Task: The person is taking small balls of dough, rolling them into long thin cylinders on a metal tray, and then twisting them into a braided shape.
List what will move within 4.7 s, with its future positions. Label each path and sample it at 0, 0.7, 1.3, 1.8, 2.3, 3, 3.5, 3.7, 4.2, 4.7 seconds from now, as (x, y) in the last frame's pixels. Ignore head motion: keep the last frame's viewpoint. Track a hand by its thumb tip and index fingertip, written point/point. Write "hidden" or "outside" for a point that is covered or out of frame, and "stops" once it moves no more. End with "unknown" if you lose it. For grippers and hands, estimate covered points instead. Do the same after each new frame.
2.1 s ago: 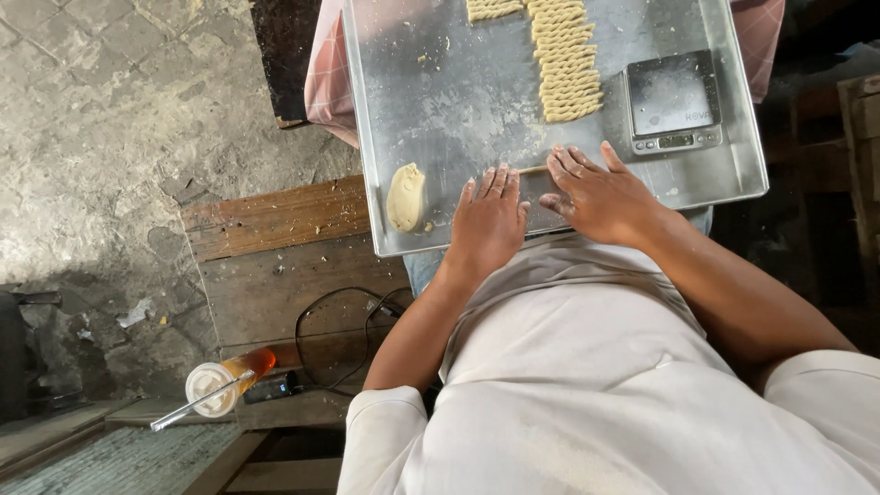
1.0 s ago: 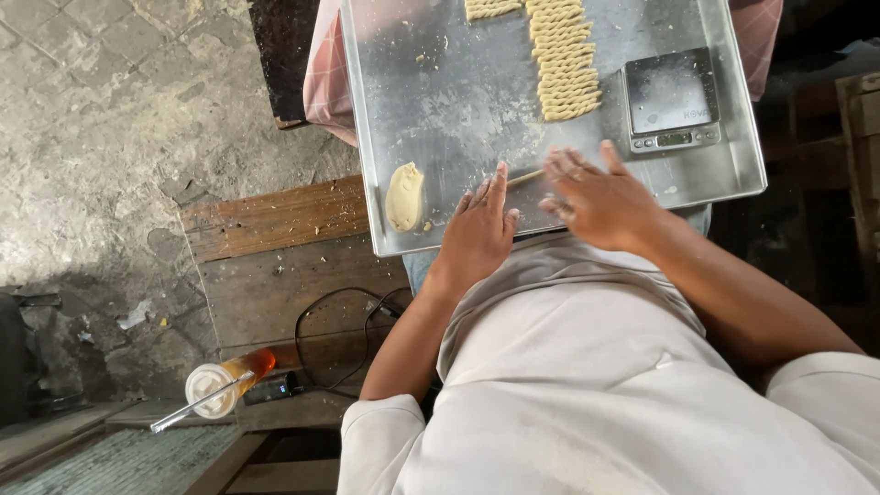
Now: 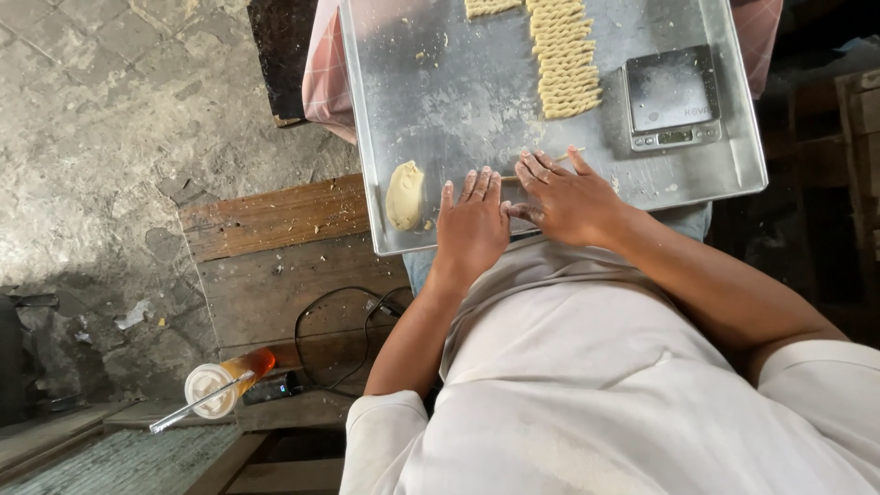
thin dough strand: (510, 179) (532, 165) (536, 177) (537, 172) (539, 179) (552, 178) (548, 182) (550, 188) (552, 189) (549, 179)
left hand: (505, 204)/(495, 176) (520, 204)/(505, 177) (500, 200)/(485, 182) (493, 192)/(493, 187) (540, 193)/(537, 161) (541, 177)/(537, 173) (531, 187)/(526, 190) (529, 197)/(529, 198) (532, 192)/(528, 192) (529, 187)/(528, 187)
right hand: (512, 205)/(518, 167) (549, 191)/(560, 156) (587, 180)/(591, 156) (586, 162)/(586, 160) (552, 192)/(551, 184) (577, 191)/(570, 183) (576, 175)/(570, 172) (576, 174)/(577, 183) (577, 178)/(580, 173) (585, 184)/(572, 176)

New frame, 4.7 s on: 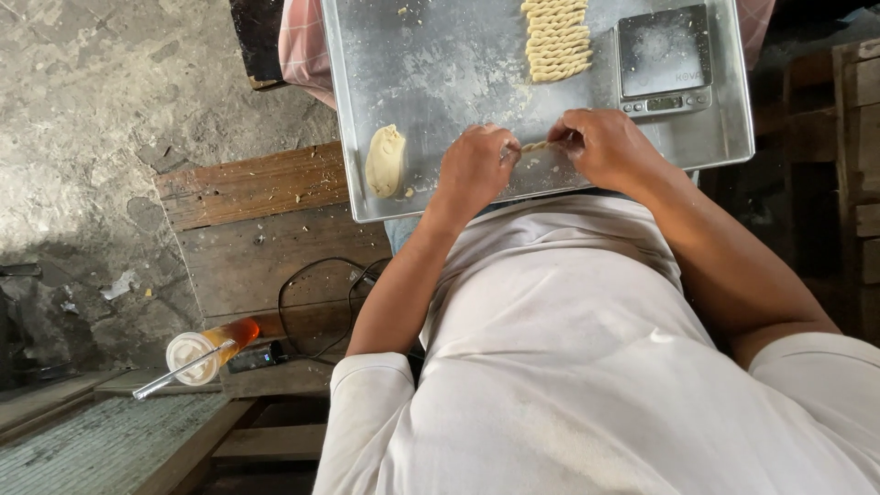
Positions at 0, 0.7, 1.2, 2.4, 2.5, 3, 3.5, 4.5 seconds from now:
thin dough strand: (535, 146) (529, 150) (530, 151) (526, 143) (525, 146) (524, 147) (524, 146) outside
left hand: (515, 154)/(513, 154) (510, 150)/(510, 151) (512, 156)/(512, 156) (493, 149)/(504, 152) (494, 149)/(503, 152) (498, 148)/(506, 151) (496, 149)/(502, 148) outside
right hand: (571, 151)/(559, 143) (559, 154)/(552, 146) (557, 144)/(566, 152) (555, 140)/(548, 131) (558, 140)/(549, 136) (557, 144)/(544, 140) (560, 143)/(547, 140) outside

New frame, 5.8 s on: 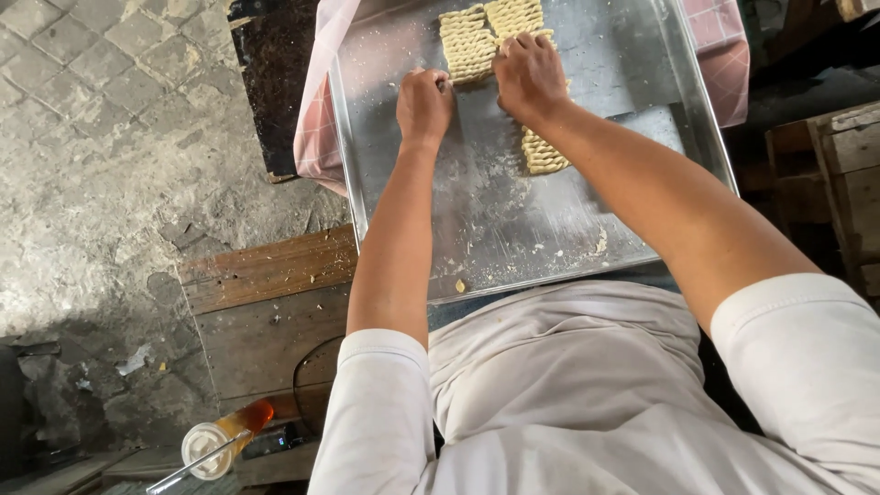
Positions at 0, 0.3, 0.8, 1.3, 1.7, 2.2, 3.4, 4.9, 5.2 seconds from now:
large dough lump: (398, 259) (398, 259) (398, 259) (403, 254) (410, 264) (425, 235) (396, 248) (411, 252) (407, 248)
left hand: (438, 86)/(442, 91) (448, 104)/(433, 73) (430, 248)/(401, 216) (394, 247)/(397, 224) (440, 244)/(425, 253) (432, 230)/(430, 232) (424, 230)/(400, 225) (438, 247)/(412, 212) (418, 233)/(416, 220)
right hand: (513, 79)/(504, 72) (498, 110)/(494, 102) (514, 270)/(511, 244) (515, 270)/(513, 250) stops

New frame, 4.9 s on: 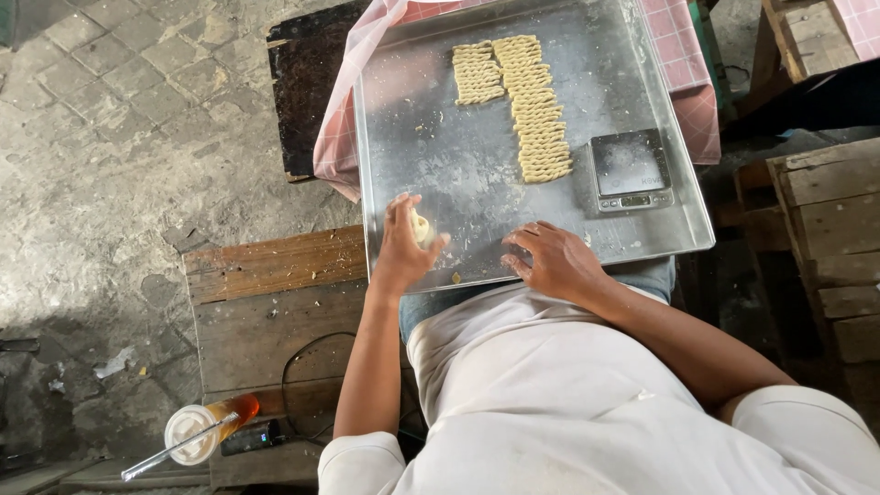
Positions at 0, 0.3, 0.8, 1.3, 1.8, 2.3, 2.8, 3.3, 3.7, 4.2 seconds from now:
small dough piece: hidden hidden hidden hidden hidden hidden hidden hidden (464, 236) (522, 214)
left hand: (441, 233)/(419, 201) (424, 219)/(422, 208) (401, 208)/(417, 209) (422, 226)/(429, 216) (418, 210)/(421, 202) (441, 236)/(434, 223) (436, 213)/(439, 215) (444, 212)/(446, 218) (431, 211)/(432, 217) (420, 216)/(418, 228)
right hand: (508, 259)/(509, 244) (507, 259)/(508, 243) (506, 258)/(507, 243) (507, 258)/(508, 244) (507, 258)/(508, 244) (506, 258)/(507, 244) (458, 243)/(454, 217) (453, 227)/(451, 213) (459, 242)/(464, 231) (521, 219)/(522, 206)

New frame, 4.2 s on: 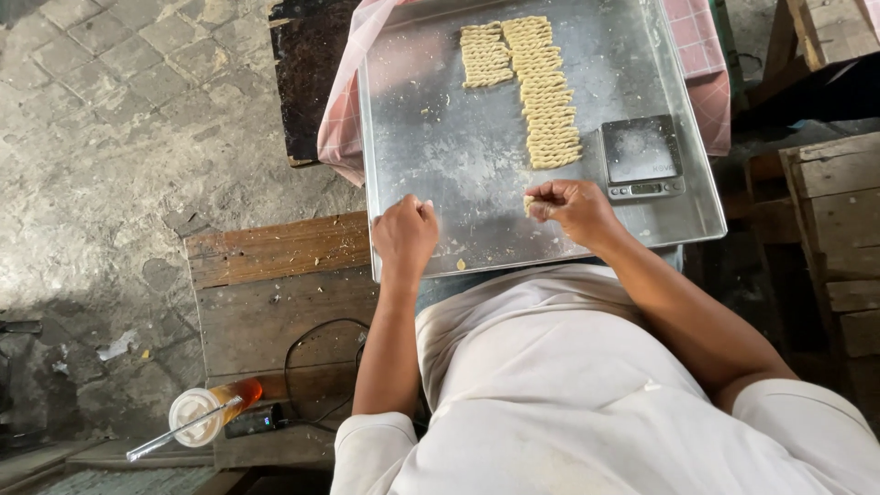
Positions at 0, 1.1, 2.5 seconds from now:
left hand: (427, 206)/(424, 218) (524, 212)/(523, 196) (523, 204)/(517, 192)

